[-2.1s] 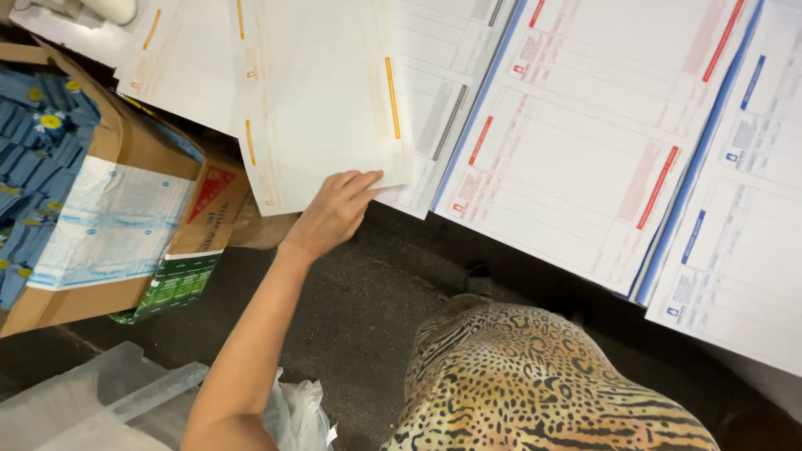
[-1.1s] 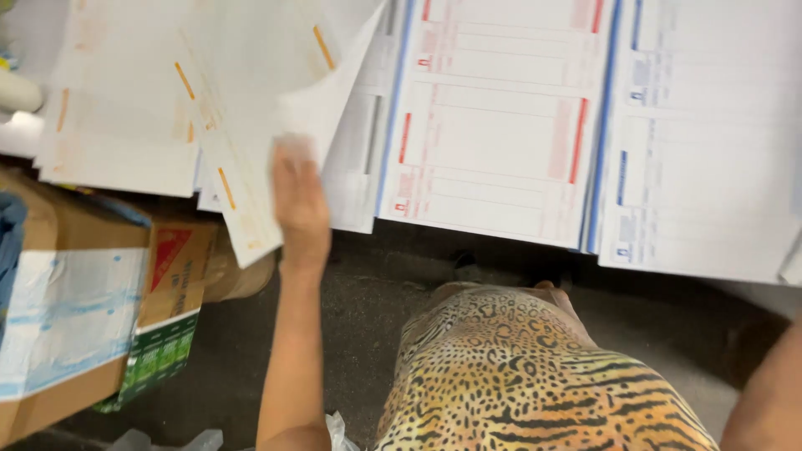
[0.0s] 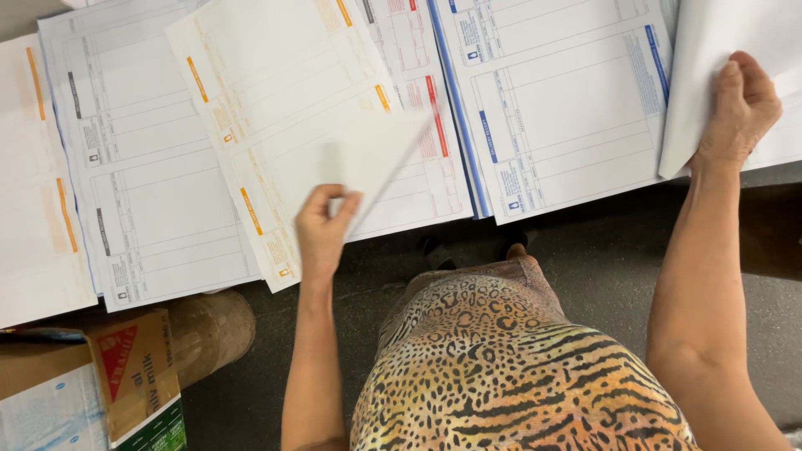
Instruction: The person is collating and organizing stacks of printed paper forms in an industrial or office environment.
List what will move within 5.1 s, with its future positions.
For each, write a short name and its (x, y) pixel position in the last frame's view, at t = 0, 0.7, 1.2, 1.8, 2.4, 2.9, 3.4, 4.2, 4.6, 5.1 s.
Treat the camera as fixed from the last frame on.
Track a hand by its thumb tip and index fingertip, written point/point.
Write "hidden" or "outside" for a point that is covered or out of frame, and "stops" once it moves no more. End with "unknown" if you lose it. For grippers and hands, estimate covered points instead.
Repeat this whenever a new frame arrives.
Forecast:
set of paper forms with orange-printed top sheet: (298, 125) (465, 100) (453, 101) (586, 168) (605, 107) (648, 23) (694, 90) (679, 79) (770, 31) outside
set of paper forms with orange-printed top sheet: (727, 50) outside outside outside outside outside outside (723, 27) outside outside
left hand: (354, 198)/(349, 199) (555, 210)/(561, 200) (527, 196)/(507, 207) (699, 191)/(705, 174) (765, 114)/(750, 112) (712, 134)/(723, 124) (550, 160)/(569, 135) (581, 118)/(550, 94) (583, 143)/(538, 104) (589, 142)/(561, 88)
right hand: (723, 77)/(729, 55) outside outside outside outside (750, 127)/(755, 106) outside (663, 190)/(675, 158) (799, 98)/(768, 55) outside/(790, 22)

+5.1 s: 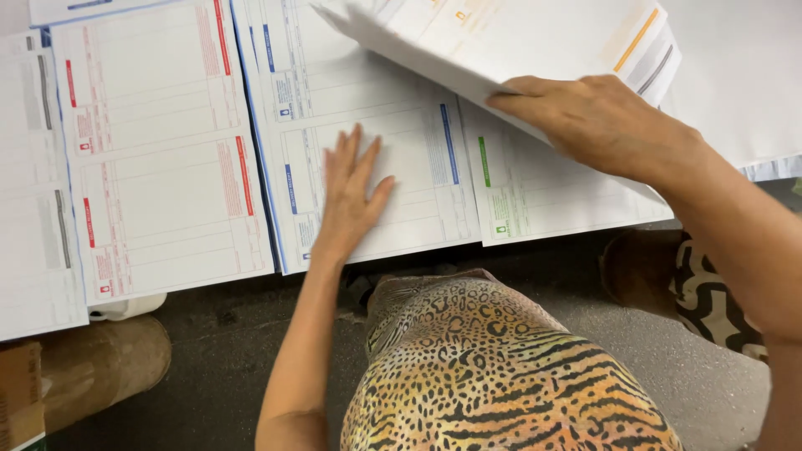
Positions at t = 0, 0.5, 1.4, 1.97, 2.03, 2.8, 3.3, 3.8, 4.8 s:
set of paper forms with orange-printed top sheet: (514, 56) (499, 115) (461, 34) (480, 47) (486, 46) (480, 18) (582, 76) (716, 72) hidden
set of paper forms with orange-printed top sheet: (526, 44) (499, 115) (461, 34) (480, 47) (486, 46) (480, 18) (582, 76) (716, 72) hidden
left hand: (398, 183)/(375, 136) (312, 89)/(292, 62) (295, 100)/(275, 75) (295, 115)/(245, 72) (295, 100)/(263, 73) (262, 73)/(214, 40) (326, 106)/(289, 58) (358, 188)/(357, 168) (104, 317)/(102, 300)
right hand: (541, 114)/(499, 98) (718, 69)/outside (687, 64)/(722, 53) (626, 59)/(671, 27) (630, 54)/(661, 29) (648, 63)/(690, 27) (715, 106)/(735, 85) (759, 164)/(787, 149) (108, 183)/(97, 173)

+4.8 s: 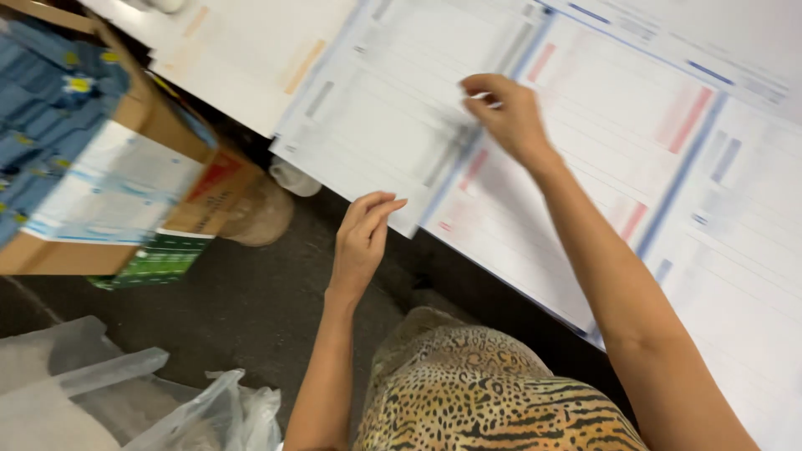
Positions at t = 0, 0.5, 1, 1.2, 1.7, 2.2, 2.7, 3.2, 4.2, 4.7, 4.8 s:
set of paper forms with orange-printed top sheet: (257, 50) (251, 8) (229, 5) outside (340, 38) (379, 57) (384, 51) (478, 15) (586, 176) outside outside
set of paper forms with orange-printed top sheet: hidden hidden hidden (215, 37) (255, 18) outside outside (341, 46) (405, 69) (509, 151) (529, 153)
left hand: (386, 216)/(402, 203) (260, 196)/(272, 184) (232, 126)/(231, 104) (245, 120)/(251, 98) (237, 98)/(236, 89) (241, 50)/(256, 35) (227, 24)/outside (331, 179)/(350, 166) (426, 143)/(448, 121) (474, 278)/(488, 258) (468, 250)/(481, 237)
right hand: (467, 103)/(464, 87) (255, 120)/(255, 104) (246, 88)/(258, 84) outside (333, 186)/(335, 160) (359, 177)/(378, 181) (384, 151)/(397, 155) (522, 162)/(505, 126) (547, 271)/(549, 276) unknown

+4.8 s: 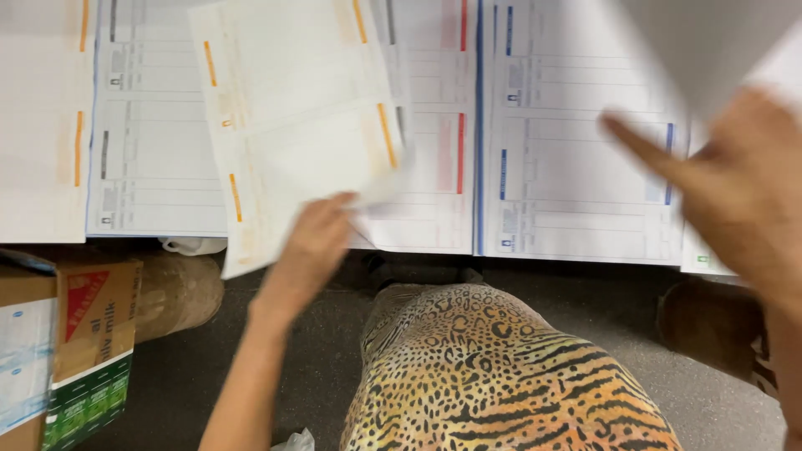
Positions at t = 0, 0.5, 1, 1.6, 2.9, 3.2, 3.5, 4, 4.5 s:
set of paper forms with orange-printed top sheet: (708, 44) (604, 119) (579, 131) (697, 191) outside (800, 151) (753, 142) outside (782, 116)
set of paper forms with orange-printed top sheet: (301, 119) (324, 133) (291, 124) (441, 152) (517, 151) (637, 184) (576, 233) (634, 178) (634, 171)
left hand: (350, 234)/(352, 215) (369, 259)/(371, 249) (298, 203)/(276, 194) (492, 267)/(499, 252) (451, 216)/(438, 203) (629, 282)/(650, 269) (632, 261)/(635, 251) (680, 239)/(669, 227) (695, 237)/(675, 228)
right hand: (691, 162)/(659, 139) (576, 272)/(579, 250) (605, 213)/(614, 182) (739, 283)/(720, 288) outside outside (711, 250)/(697, 239) outside/(769, 182) (756, 233)/(747, 184)

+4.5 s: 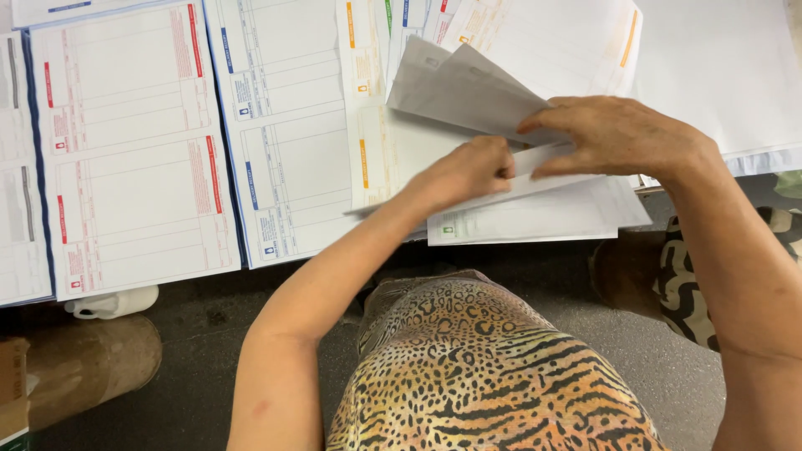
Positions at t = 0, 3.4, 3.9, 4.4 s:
set of paper forms with orange-printed top sheet: hidden (3, 195) (13, 185) (152, 150)
left hand: (514, 189)/(500, 184) (110, 257)/(112, 248) (57, 235)/(64, 238) (238, 263)/(240, 242)

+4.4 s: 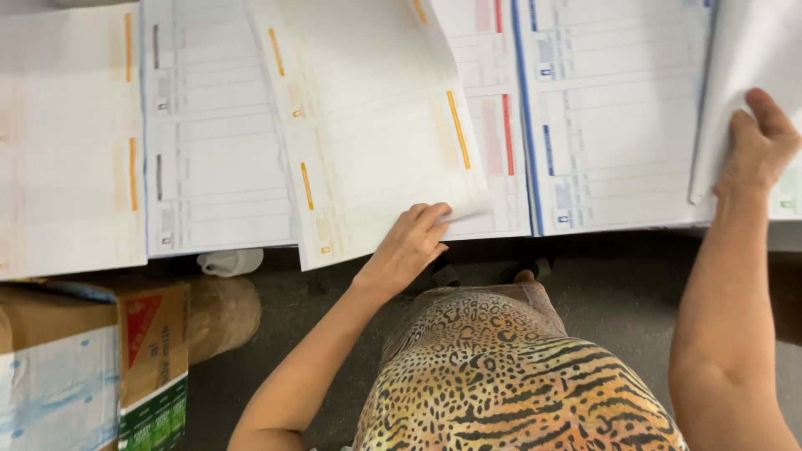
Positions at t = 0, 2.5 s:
set of paper forms with orange-printed top sheet: (370, 113) (629, 104)
left hand: (437, 240)/(447, 218) (692, 224)/(723, 210)

